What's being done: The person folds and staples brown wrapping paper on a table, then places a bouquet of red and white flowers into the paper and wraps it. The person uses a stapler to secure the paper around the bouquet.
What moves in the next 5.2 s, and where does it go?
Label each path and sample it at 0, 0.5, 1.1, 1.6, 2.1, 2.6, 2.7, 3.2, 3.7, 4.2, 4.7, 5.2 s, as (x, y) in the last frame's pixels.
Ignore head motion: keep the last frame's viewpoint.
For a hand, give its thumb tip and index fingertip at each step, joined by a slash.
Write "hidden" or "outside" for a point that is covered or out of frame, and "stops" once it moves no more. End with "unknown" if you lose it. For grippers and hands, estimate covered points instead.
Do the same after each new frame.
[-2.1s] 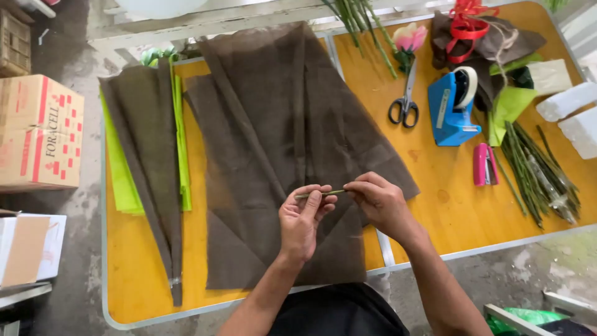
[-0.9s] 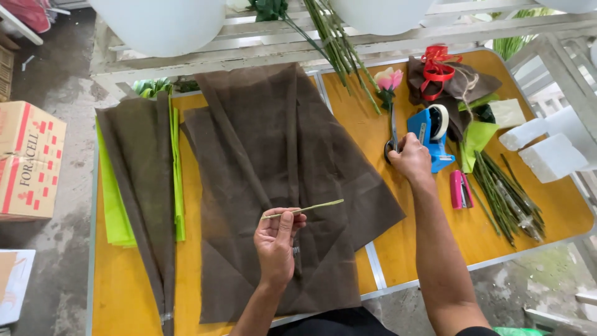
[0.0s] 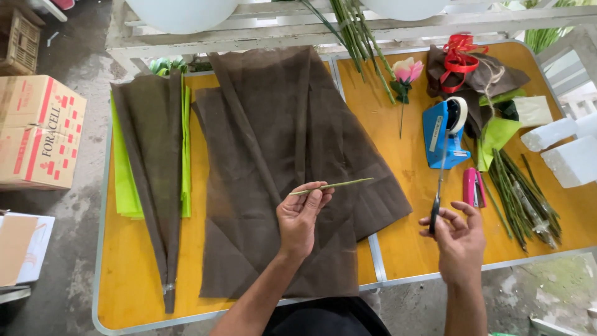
black-handled scissors: (437, 198) (354, 231) (344, 222) (346, 223) (365, 213) (408, 156) stops
thin green stem piece: (329, 186) (337, 175) (332, 200) (334, 200) (310, 202) (292, 215) (296, 213) (272, 153) (270, 176) (270, 186) (276, 189) (275, 192)
wide brown paper cone: (273, 121) (273, 121) (273, 121) (273, 121) (273, 121) (273, 121) (273, 121) (265, 125) (266, 127) stops
left hand: (318, 192)/(321, 186) (323, 181)/(322, 177) (327, 202)/(329, 201) (328, 199)/(329, 199) (315, 203)/(317, 201) (299, 217)/(295, 211) (303, 216)/(298, 212) (268, 197)/(279, 187) (268, 203)/(277, 203) (264, 202)/(271, 202) (273, 205)/(271, 197) (272, 206)/(270, 199)
right hand: (436, 219)/(451, 205) (346, 253)/(343, 244) (335, 246)/(336, 239) (339, 233)/(341, 245) (358, 228)/(362, 229) (388, 171)/(390, 168) (324, 204)/(320, 198) (278, 164)/(276, 155) (278, 182)/(277, 180) (280, 188)/(280, 188) (284, 191)/(282, 190) (279, 194)/(280, 191)

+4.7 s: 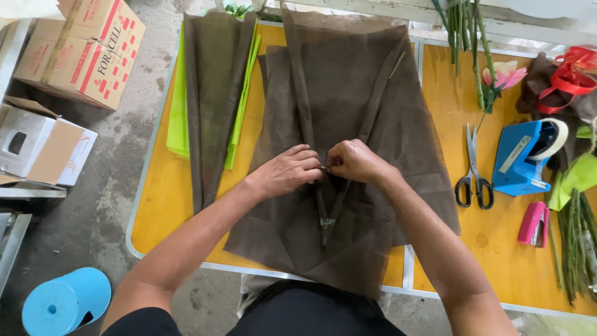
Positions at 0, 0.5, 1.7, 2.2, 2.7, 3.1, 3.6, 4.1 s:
thin green stem piece: (324, 167) (323, 170) (323, 175) (325, 176) (328, 178) stops
right hand: (331, 171)/(329, 169) (327, 173)/(327, 170) (335, 179)/(335, 178) (335, 181)/(336, 180) (342, 175)/(339, 176) (341, 183)/(338, 179) (334, 192)/(334, 189) (337, 185)/(338, 181)

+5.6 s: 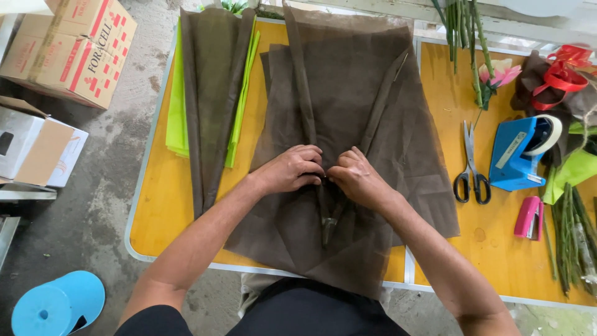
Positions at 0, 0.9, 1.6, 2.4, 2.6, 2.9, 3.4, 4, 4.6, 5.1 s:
wide brown paper cone: (340, 105) (342, 108) (393, 116) stops
narrow brown paper cone: (213, 101) (213, 101) (213, 101) (187, 92) (249, 59) (348, 87) (343, 108) (340, 123) (336, 116) (340, 112)
left hand: (324, 182)/(323, 174) (323, 185)/(322, 177) (300, 180)/(304, 157) (195, 218)/(189, 223) (246, 226)/(238, 225) (322, 208)/(312, 207) (330, 220)/(339, 208) (324, 225)/(332, 214) (322, 192)/(335, 197) (331, 178)/(336, 182)
right hand: (333, 180)/(333, 177) (333, 182)/(332, 180) (355, 180)/(354, 169) (309, 239)/(304, 231) (280, 249)/(271, 226) (324, 212)/(325, 206) (346, 215)/(339, 206) (347, 210)/(341, 200) (359, 207)/(345, 188) (352, 186)/(346, 183)

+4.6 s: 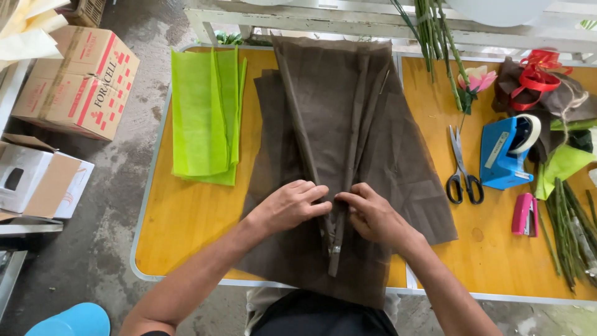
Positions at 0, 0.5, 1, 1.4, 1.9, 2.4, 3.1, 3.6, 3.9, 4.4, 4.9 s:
short green stem piece: (383, 82) (383, 82) (383, 82) (383, 82) (383, 82) (383, 82) (389, 91) (388, 99) (314, 173) (320, 177) hidden
left hand: (316, 199)/(329, 204) (323, 185)/(329, 189) (326, 188)/(319, 192) (326, 211)/(336, 210) (338, 232)/(350, 220) (336, 231)/(347, 219) (334, 235)/(337, 205) (333, 235)/(338, 205) (332, 235)/(336, 208) (334, 237)/(330, 211) (334, 235)/(332, 217)
right hand: (353, 213)/(338, 195) (344, 192)/(338, 189) (345, 193)/(336, 188) (347, 197)/(336, 195) (368, 134)/(348, 124) (402, 71)/(393, 67) (386, 90)/(385, 78) (393, 104)/(396, 105) (320, 179)/(322, 179) (324, 182)/(329, 183) (325, 188)/(325, 187)

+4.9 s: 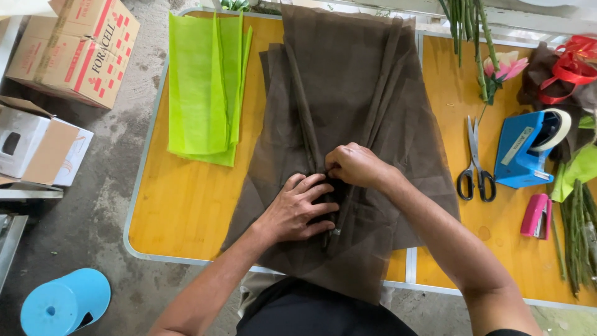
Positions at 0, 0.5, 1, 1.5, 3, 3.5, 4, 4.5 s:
left hand: (337, 225)/(337, 206) (335, 216)/(334, 190) (312, 164)/(326, 168) (316, 177)/(324, 169) stops
right hand: (330, 174)/(330, 173) (330, 176)/(331, 177) (332, 179)/(329, 177) (331, 182)/(329, 181) (337, 186)/(338, 186) (334, 188)/(335, 187) (335, 190)/(337, 188) (333, 190)/(332, 186)

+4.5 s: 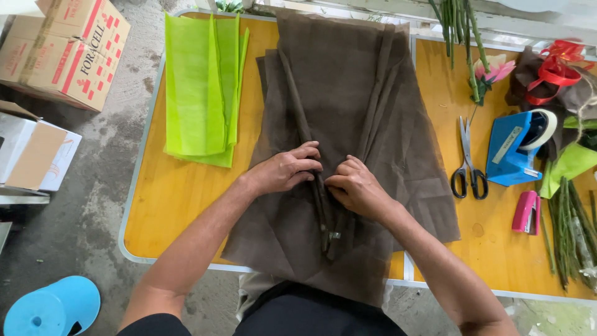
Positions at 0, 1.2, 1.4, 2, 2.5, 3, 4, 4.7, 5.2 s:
short green stem piece: hidden (335, 187) (340, 186) hidden hidden hidden (357, 184) (371, 203) (369, 203)
narrow brown paper cone: (335, 105) (336, 103) (337, 103) (339, 103) (339, 109) (341, 111) (335, 117) (357, 126) (344, 125)
left hand: (315, 178)/(322, 170) (317, 180)/(325, 170) (335, 191)/(333, 184) (340, 191)/(338, 189) (339, 188)/(344, 187) (338, 189)/(343, 192) (332, 233)/(322, 204) (352, 215)/(348, 200) (297, 144)/(310, 135)
right hand: (330, 190)/(329, 186) (345, 179)/(339, 176) (350, 184)/(345, 181) (359, 190)/(350, 187) (357, 187)/(351, 183) (352, 189)/(349, 187) (359, 225)/(364, 200) (376, 239)/(376, 230) (387, 226)/(385, 216)

